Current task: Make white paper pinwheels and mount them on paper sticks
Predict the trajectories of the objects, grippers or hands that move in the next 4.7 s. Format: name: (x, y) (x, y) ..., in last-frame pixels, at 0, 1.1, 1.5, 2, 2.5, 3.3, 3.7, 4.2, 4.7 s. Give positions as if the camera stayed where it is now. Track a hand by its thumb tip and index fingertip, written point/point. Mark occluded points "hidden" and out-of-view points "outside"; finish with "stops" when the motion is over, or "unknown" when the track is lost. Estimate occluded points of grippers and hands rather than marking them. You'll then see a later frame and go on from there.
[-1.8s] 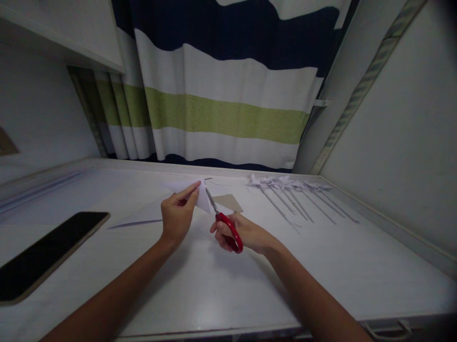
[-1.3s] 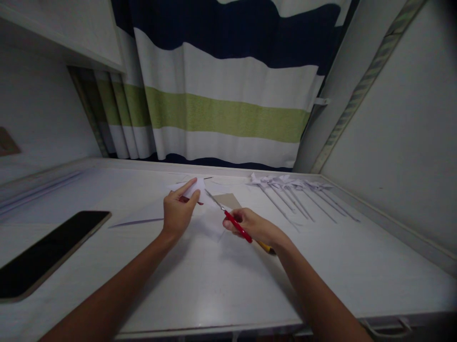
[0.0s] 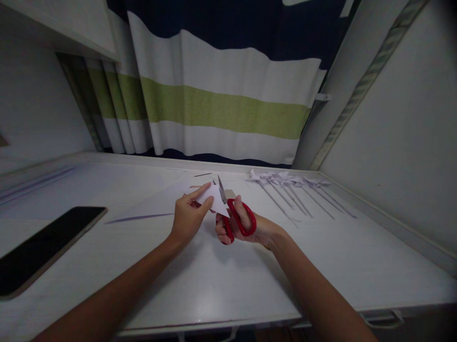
red-handled scissors: (230, 209) (230, 209) (230, 208) (230, 207) (229, 206) (260, 207) (258, 212) (272, 218) (272, 218)
small folded white paper square: (213, 198) (216, 201) (217, 201) (217, 202) (217, 201) (206, 202) (210, 207) (229, 220) (247, 199)
left hand: (214, 198)/(209, 184) (216, 200)/(212, 186) (215, 200)/(209, 187) (215, 201)/(210, 186) (215, 202)/(210, 187) (210, 193)/(183, 167) (212, 196)/(196, 173) (229, 216)/(218, 186) (216, 200)/(210, 178)
right hand: (239, 194)/(219, 223) (239, 194)/(220, 223) (239, 193)/(219, 222) (238, 195)/(220, 227) (230, 200)/(224, 230) (264, 210)/(263, 208) (258, 201)/(257, 203) (234, 198)/(237, 210) (258, 183)/(258, 196)

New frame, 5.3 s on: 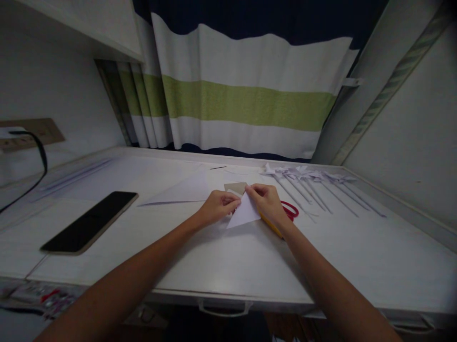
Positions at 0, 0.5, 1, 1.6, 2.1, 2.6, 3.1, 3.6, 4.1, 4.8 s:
small folded white paper square: (243, 212) (237, 199) (240, 197) (239, 193) (242, 197) (242, 197) (241, 196) (241, 197) (241, 196) (242, 206)
left hand: (242, 204)/(243, 208) (236, 197)/(235, 198) (234, 190)/(233, 188) (238, 198)/(236, 202) (239, 197)/(237, 191) (239, 197)/(242, 191) (239, 198)/(241, 192) (239, 197)/(242, 192) (239, 197)/(242, 193) (235, 200)/(243, 188)
right hand: (247, 188)/(246, 198) (241, 195)/(233, 195) (249, 191)/(238, 186) (247, 195)/(236, 186) (246, 192)/(246, 194) (245, 191)/(245, 193) (245, 192)/(245, 194) (244, 192)/(245, 195) (244, 193)/(245, 195) (247, 192)/(250, 205)

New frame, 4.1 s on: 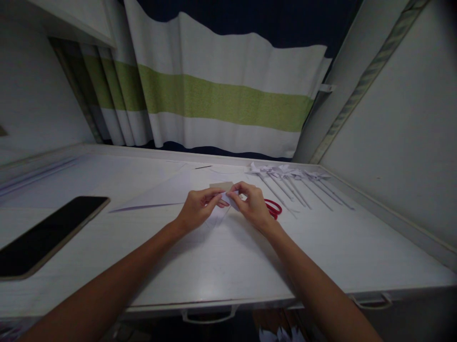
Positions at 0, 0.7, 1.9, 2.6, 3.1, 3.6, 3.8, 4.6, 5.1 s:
small folded white paper square: (226, 198) (227, 207) (223, 202) (222, 198) (220, 198) (219, 187) (218, 192) (213, 202) (220, 197)
left hand: (224, 199)/(228, 194) (220, 202)/(228, 188) (217, 197)/(224, 185) (216, 196)/(222, 181) (212, 190)/(216, 175) (211, 186)/(213, 169) (211, 191)/(216, 180) (209, 185)/(205, 195) (223, 199)/(214, 210)
right hand: (229, 193)/(230, 196) (232, 193)/(235, 206) (227, 197)/(227, 206) (224, 205)/(219, 209) (225, 213)/(220, 212) (225, 191)/(216, 194) (221, 197)/(219, 205) (221, 203)/(226, 218) (216, 208)/(221, 222)

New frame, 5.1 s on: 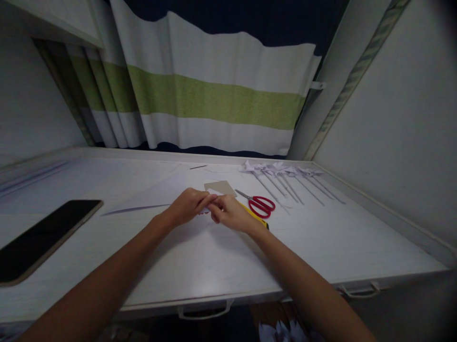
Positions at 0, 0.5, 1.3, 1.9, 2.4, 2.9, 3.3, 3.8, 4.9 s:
small folded white paper square: (213, 197) (207, 201) (208, 196) (222, 184) (209, 193) (208, 193) (211, 187) (210, 191) (215, 189)
left hand: (215, 198)/(207, 210) (209, 192)/(212, 196) (209, 190)/(204, 204) (200, 183)/(206, 179) (210, 195)/(214, 187) (204, 191)/(205, 191) (209, 194)/(213, 190) (210, 197)/(213, 196) (206, 194)/(210, 189)
right hand: (209, 207)/(214, 221) (208, 204)/(215, 218) (215, 194)/(219, 209) (229, 185)/(231, 198) (219, 192)/(220, 205) (212, 202)/(212, 190) (216, 196)/(214, 193) (217, 192)/(214, 194) (221, 195)/(218, 190)

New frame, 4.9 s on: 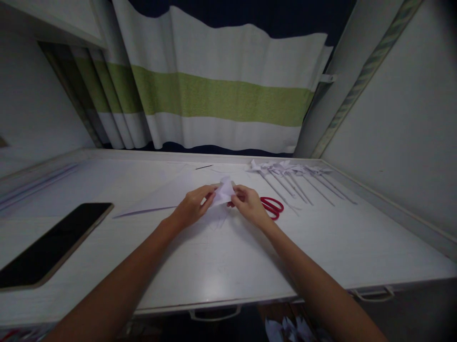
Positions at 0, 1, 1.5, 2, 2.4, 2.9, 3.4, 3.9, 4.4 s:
red-handled scissors: (265, 203) (261, 203) (256, 186) (221, 205) (219, 204) stops
small folded white paper square: (224, 192) (208, 177) (203, 172) (192, 165) (202, 170) (204, 173) (205, 172) stops
left hand: (215, 197)/(218, 192) (204, 188)/(200, 171) (197, 183)/(193, 166) (189, 177)/(181, 161) (199, 182)/(191, 166) stops
right hand: (229, 197)/(226, 192) (263, 205)/(267, 201) (258, 190)/(257, 192) (222, 224)/(223, 216) (226, 211)/(221, 214) (229, 203)/(219, 212) (228, 203)/(222, 215) stops

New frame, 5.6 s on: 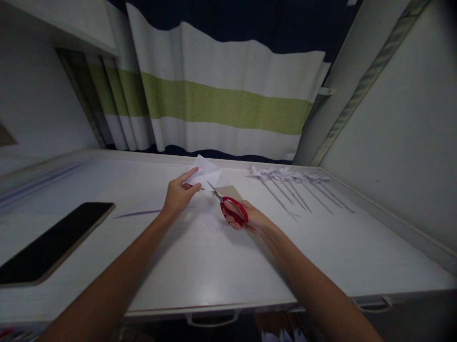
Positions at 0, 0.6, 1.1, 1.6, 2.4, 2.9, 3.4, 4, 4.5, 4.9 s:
red-handled scissors: (224, 200) (250, 184) (246, 187) (239, 188) (231, 207) stops
small folded white paper square: (205, 173) (211, 187) (223, 190) (220, 186) (202, 176) (206, 181) stops
left hand: (203, 186)/(197, 168) (203, 193)/(210, 179) (217, 195)/(220, 189) (215, 194)/(214, 183) (198, 184)/(196, 173) (203, 187)/(202, 178) stops
right hand: (225, 202)/(224, 215) (239, 189)/(242, 193) (235, 197)/(242, 193) (238, 191)/(236, 194) (232, 206)/(225, 225) (230, 207)/(223, 227) (232, 203)/(221, 225) stops

